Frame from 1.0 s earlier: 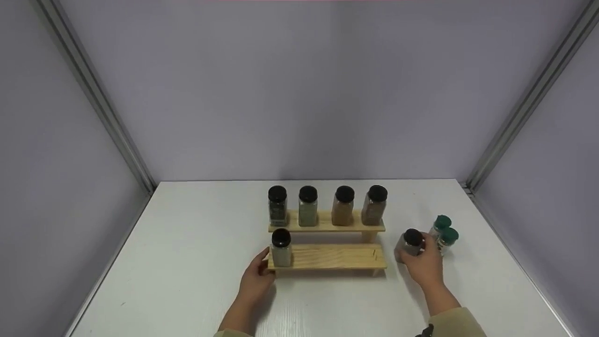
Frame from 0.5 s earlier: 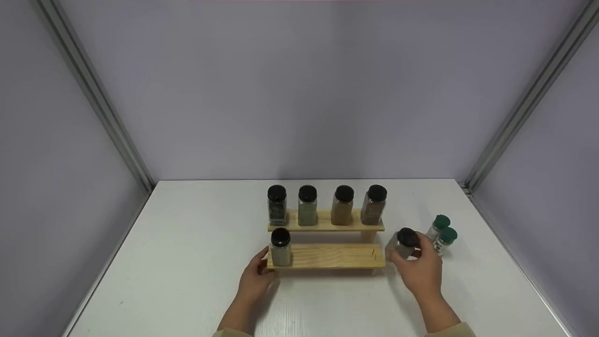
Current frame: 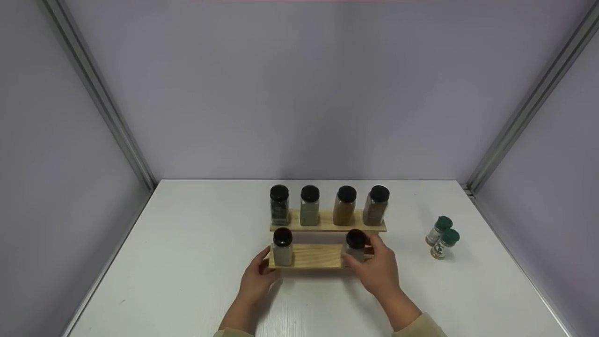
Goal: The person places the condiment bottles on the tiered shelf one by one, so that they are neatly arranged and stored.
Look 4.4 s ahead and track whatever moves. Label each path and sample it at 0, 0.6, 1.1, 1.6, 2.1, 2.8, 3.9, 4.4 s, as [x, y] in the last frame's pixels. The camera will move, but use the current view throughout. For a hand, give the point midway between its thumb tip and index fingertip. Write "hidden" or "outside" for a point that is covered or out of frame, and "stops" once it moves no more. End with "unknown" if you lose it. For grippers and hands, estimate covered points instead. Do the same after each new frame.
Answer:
black-capped jar of gray spice: [355, 245] [324, 244] [316, 244] stops
small green-capped spice bottle: [446, 243] [446, 243] [446, 243] [446, 243] [446, 243] [443, 243] [433, 250] [424, 246]
right hand: [347, 245] [319, 242] [311, 243] [370, 240] [452, 232] [449, 239] [434, 245] [425, 239]

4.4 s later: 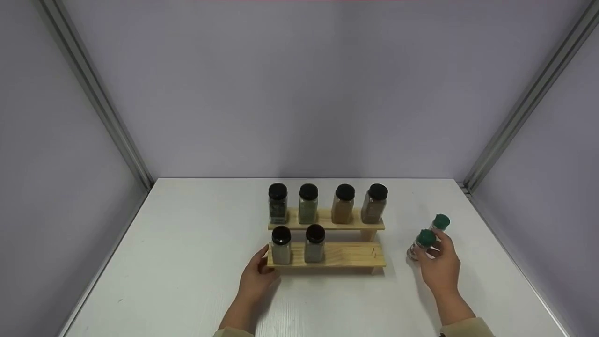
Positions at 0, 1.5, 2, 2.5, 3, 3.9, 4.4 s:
small green-capped spice bottle: [422, 244] [348, 243] stops
small green-capped spice bottle: [438, 225] [438, 225] [438, 225] [438, 225] [437, 227] [427, 242] [427, 243]
right hand: [424, 238] [346, 237] [356, 240] [431, 220] [438, 221] [429, 237] [430, 239]

